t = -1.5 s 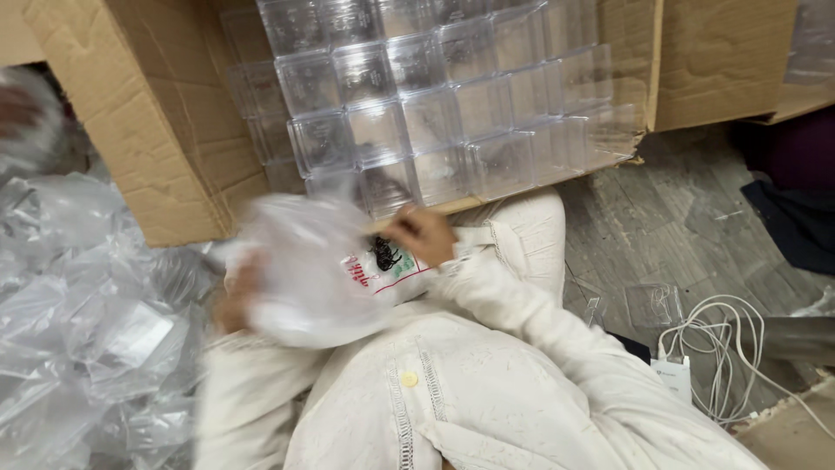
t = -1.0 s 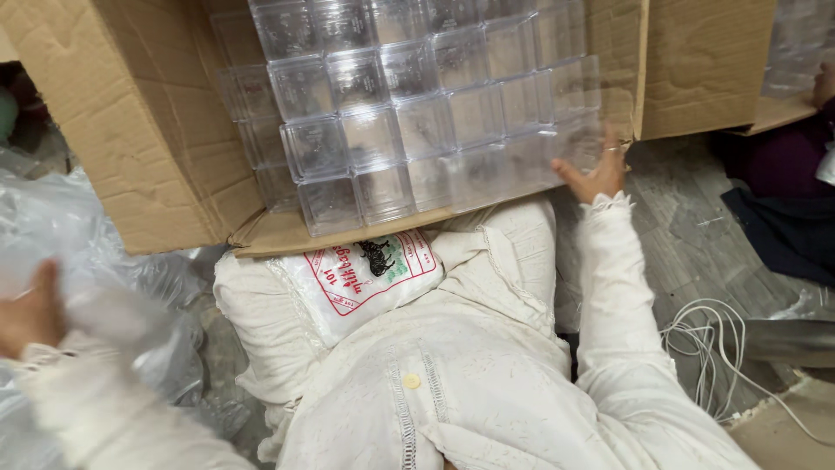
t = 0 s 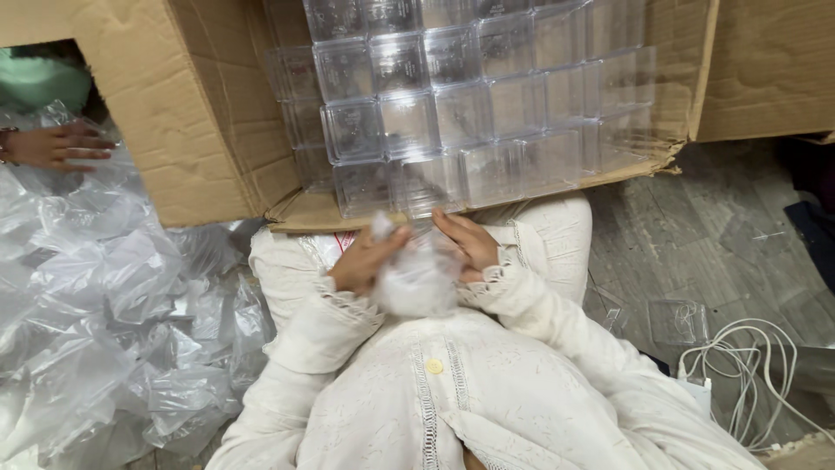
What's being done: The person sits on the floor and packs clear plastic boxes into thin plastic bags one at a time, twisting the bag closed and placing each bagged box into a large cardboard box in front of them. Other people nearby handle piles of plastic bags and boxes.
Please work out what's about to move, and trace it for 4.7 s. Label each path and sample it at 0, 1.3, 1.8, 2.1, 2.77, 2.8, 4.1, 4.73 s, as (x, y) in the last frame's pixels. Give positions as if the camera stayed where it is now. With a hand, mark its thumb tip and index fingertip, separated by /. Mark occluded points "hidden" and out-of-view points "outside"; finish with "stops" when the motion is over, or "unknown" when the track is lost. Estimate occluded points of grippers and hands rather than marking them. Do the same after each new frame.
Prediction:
bunch of thin plastic bags: (412, 277) (339, 298) (259, 264) (372, 238) (418, 269) (419, 270) (443, 278) (200, 278)
clear plastic box in a thin bag: (420, 235) (291, 204) hidden hidden hidden hidden hidden hidden
clear plastic box in a thin bag: hidden hidden hidden (380, 186) (420, 220) (421, 220) (460, 223) (120, 220)
left hand: (390, 235)/(401, 242) (280, 231)/(290, 244) (233, 196)/(234, 196) (353, 197)/(345, 172) (405, 206)/(398, 220) (406, 207)/(400, 223) (435, 186)/(429, 205) (131, 237)/(138, 253)
right hand: (446, 217)/(439, 222) (372, 236)/(382, 235) (373, 204)/(378, 201) (380, 192)/(375, 188) (439, 200)/(432, 208) (439, 202)/(432, 211) (498, 197)/(499, 207) (493, 181)/(534, 133)

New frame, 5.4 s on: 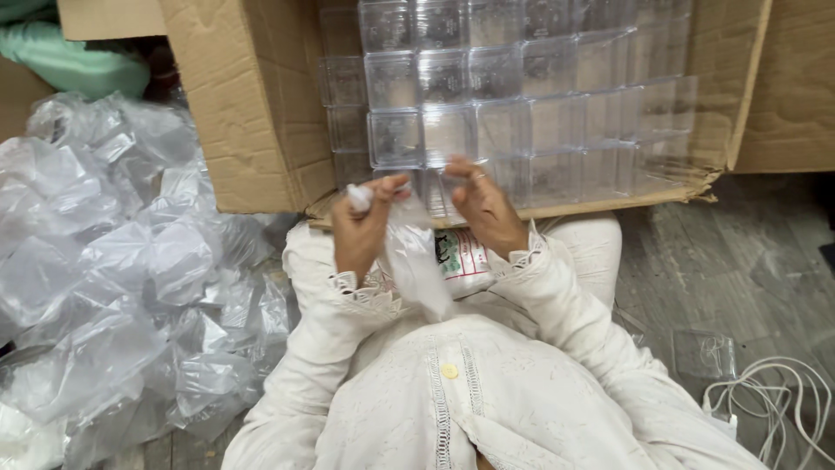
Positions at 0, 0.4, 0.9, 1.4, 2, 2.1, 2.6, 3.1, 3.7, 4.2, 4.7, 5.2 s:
bunch of thin plastic bags: (411, 261) (423, 266) (435, 269) (461, 271) (449, 285) (443, 317) (172, 293) (297, 209) (289, 118) (319, 279) (328, 248) (292, 43)
clear plastic box in a thin bag: (437, 196) (439, 214) (448, 219) (470, 197) (463, 236) (460, 292) (133, 252) stops
clear plastic box: hidden hidden hidden hidden hidden hidden hidden hidden hidden hidden outside (530, 172)
left hand: (389, 185)/(397, 178) (421, 190)/(415, 180) (432, 218)/(425, 242) (427, 173)/(441, 174) (443, 214)/(455, 240) (421, 235)/(432, 270) (99, 256)/(131, 296) (310, 157)/(304, 142) (367, 131)/(353, 113) (401, 221)/(376, 211) (410, 191)/(384, 184) (352, 48)/(348, 37)
right hand: (441, 204)/(449, 173) (442, 209)/(441, 187) (465, 211)/(459, 221) (499, 166)/(500, 167) (494, 196)/(496, 201) (450, 210)/(451, 213) (331, 90)/(335, 67) (369, 91)/(358, 37) (417, 85)/(414, 43) (343, 12)/outside (465, 13)/outside (557, 187)/(563, 162)

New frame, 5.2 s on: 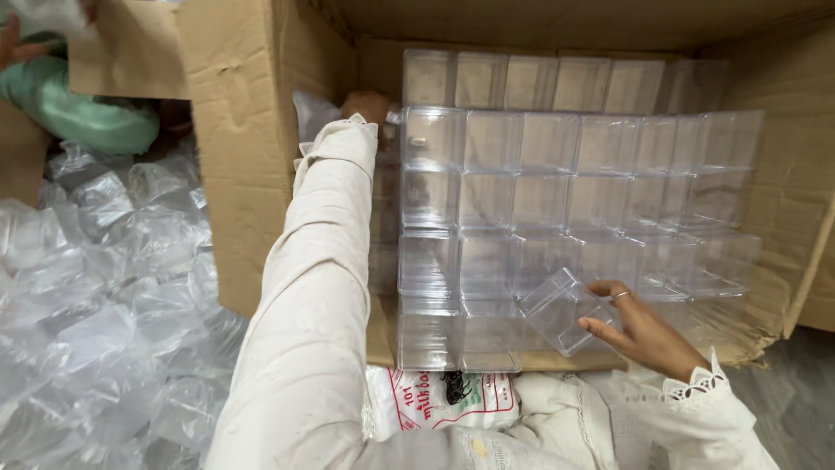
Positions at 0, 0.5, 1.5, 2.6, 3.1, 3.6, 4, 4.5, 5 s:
bunch of thin plastic bags: (313, 117) (280, 235) (353, 328) outside outside outside outside (361, 420) hidden
clear plastic box: (564, 311) (562, 331) hidden hidden hidden hidden hidden hidden hidden
clear plastic box: hidden hidden (379, 251) (456, 374) (454, 383) (449, 406) (416, 392) (527, 242) hidden
left hand: (377, 130)/(374, 116) (357, 144)/(309, 107) (403, 268)/(370, 222) (401, 411)/(424, 314) (446, 438)/(428, 331) (400, 365)/(442, 344) (443, 416)/(408, 341) (352, 342)/(339, 330) (388, 280)/(387, 263)
right hand: (589, 325)/(595, 292) (503, 206)/(512, 168) (518, 180)/(538, 107) (454, 421)/(477, 329) (452, 436)/(475, 349) outside/(448, 397) (443, 439)/(435, 361) (535, 263)/(537, 212) (371, 219)/(364, 187)

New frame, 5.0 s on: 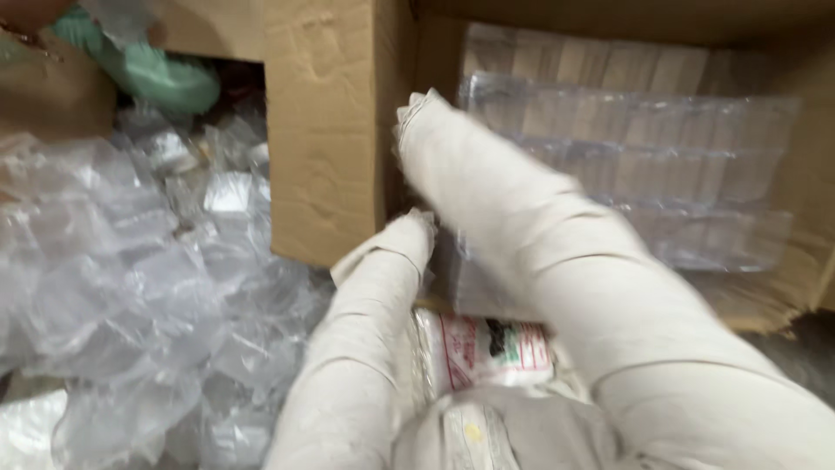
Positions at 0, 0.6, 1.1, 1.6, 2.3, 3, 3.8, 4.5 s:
bunch of thin plastic bags: hidden hidden hidden hidden (430, 399) (409, 376) (492, 380) (495, 376)
clear plastic box: hidden hidden outside (656, 242) hidden hidden hidden hidden
clear plastic box: hidden hidden hidden hidden (544, 305) (719, 249) hidden hidden
left hand: (426, 247)/(425, 232) (422, 252)/(418, 226) (409, 245)/(402, 208) (400, 201)/(389, 148) (459, 337)/(446, 256) (460, 295)/(438, 274) (506, 315)/(496, 290) (495, 305)/(485, 311)
right hand: (421, 183)/(413, 155) (404, 137)/(393, 114) outside (623, 238)/(653, 203) (579, 360)/(574, 243) (732, 259)/(731, 240) (530, 306)/(514, 302) (533, 312)/(525, 314)

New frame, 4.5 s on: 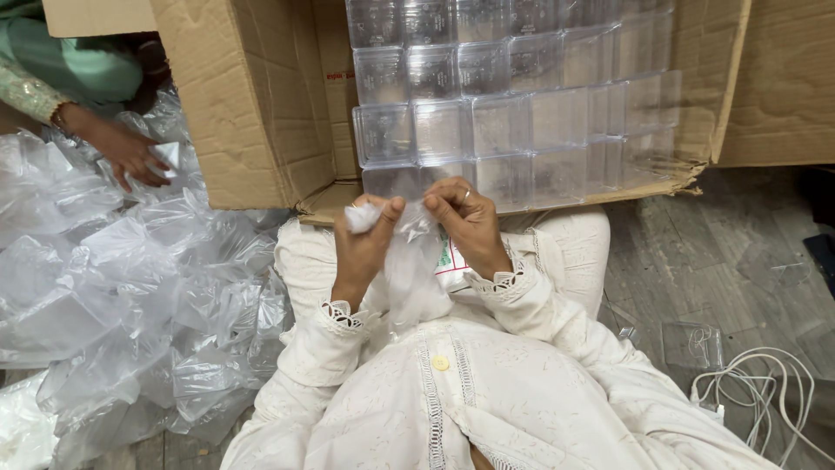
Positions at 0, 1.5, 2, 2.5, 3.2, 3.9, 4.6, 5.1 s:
bunch of thin plastic bags: (411, 268) (294, 296) (344, 329) (344, 373) (287, 283) (320, 339) hidden hidden
clear plastic box in a thin bag: (415, 222) (328, 240) (337, 286) (376, 298) hidden hidden hidden hidden
clear plastic box in a thin bag: hidden hidden hidden (409, 197) (402, 179) hidden hidden hidden
pile of bagged clear boxes: (137, 281) (137, 281) (137, 281) (137, 281) (137, 281) (137, 281) (130, 290) (67, 235)
left hand: (400, 203)/(397, 213) (302, 211)/(317, 210) (313, 265)/(331, 268) (356, 319)/(361, 327) (278, 214)/(278, 205) (328, 279)/(313, 269) (229, 379)/(162, 367) (223, 231)/(180, 218)
right hand: (433, 202)/(430, 207) (379, 198)/(384, 208) (367, 237)/(374, 239) (347, 272)/(349, 252) (403, 202)/(414, 136) (395, 213)/(381, 203) (298, 343)/(263, 353) (275, 242)/(260, 236)

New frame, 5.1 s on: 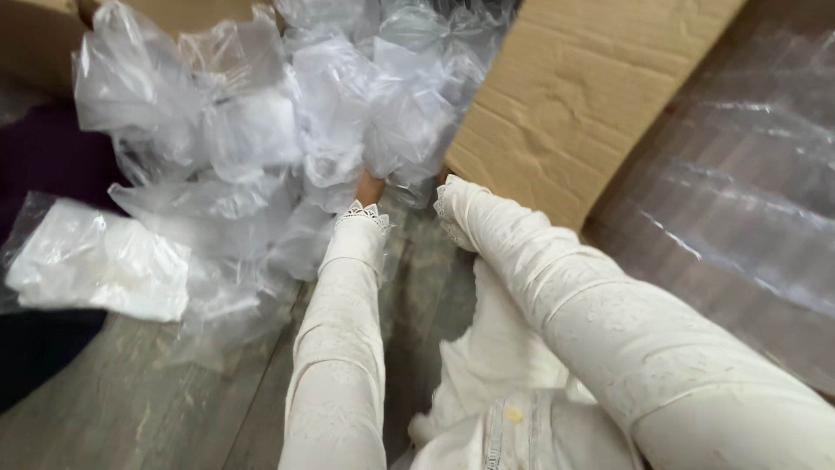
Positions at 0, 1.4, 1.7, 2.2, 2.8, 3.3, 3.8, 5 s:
bunch of thin plastic bags: hidden (291, 318) (332, 334) (425, 373) (625, 454) outside (613, 441) (489, 382)
clear plastic box in a thin bag: hidden hidden hidden hidden (659, 377) (726, 414) (628, 379) (502, 315)
pile of bagged clear boxes: (294, 124) (327, 135) (300, 112) (283, 128) stops
left hand: (405, 182)/(373, 144) (371, 257)/(321, 213) (387, 218)/(355, 186) (393, 242)/(382, 235) (685, 357)/(685, 341) (771, 418)/(730, 411) (642, 330)/(648, 350) (483, 323)/(485, 334)
right hand: (447, 223)/(430, 203) (358, 227)/(377, 183) (361, 140)/(397, 112) (383, 268)/(392, 223) (667, 450)/(701, 367) (791, 438)/(780, 424) (722, 387)/(707, 377) (571, 299)/(567, 293)

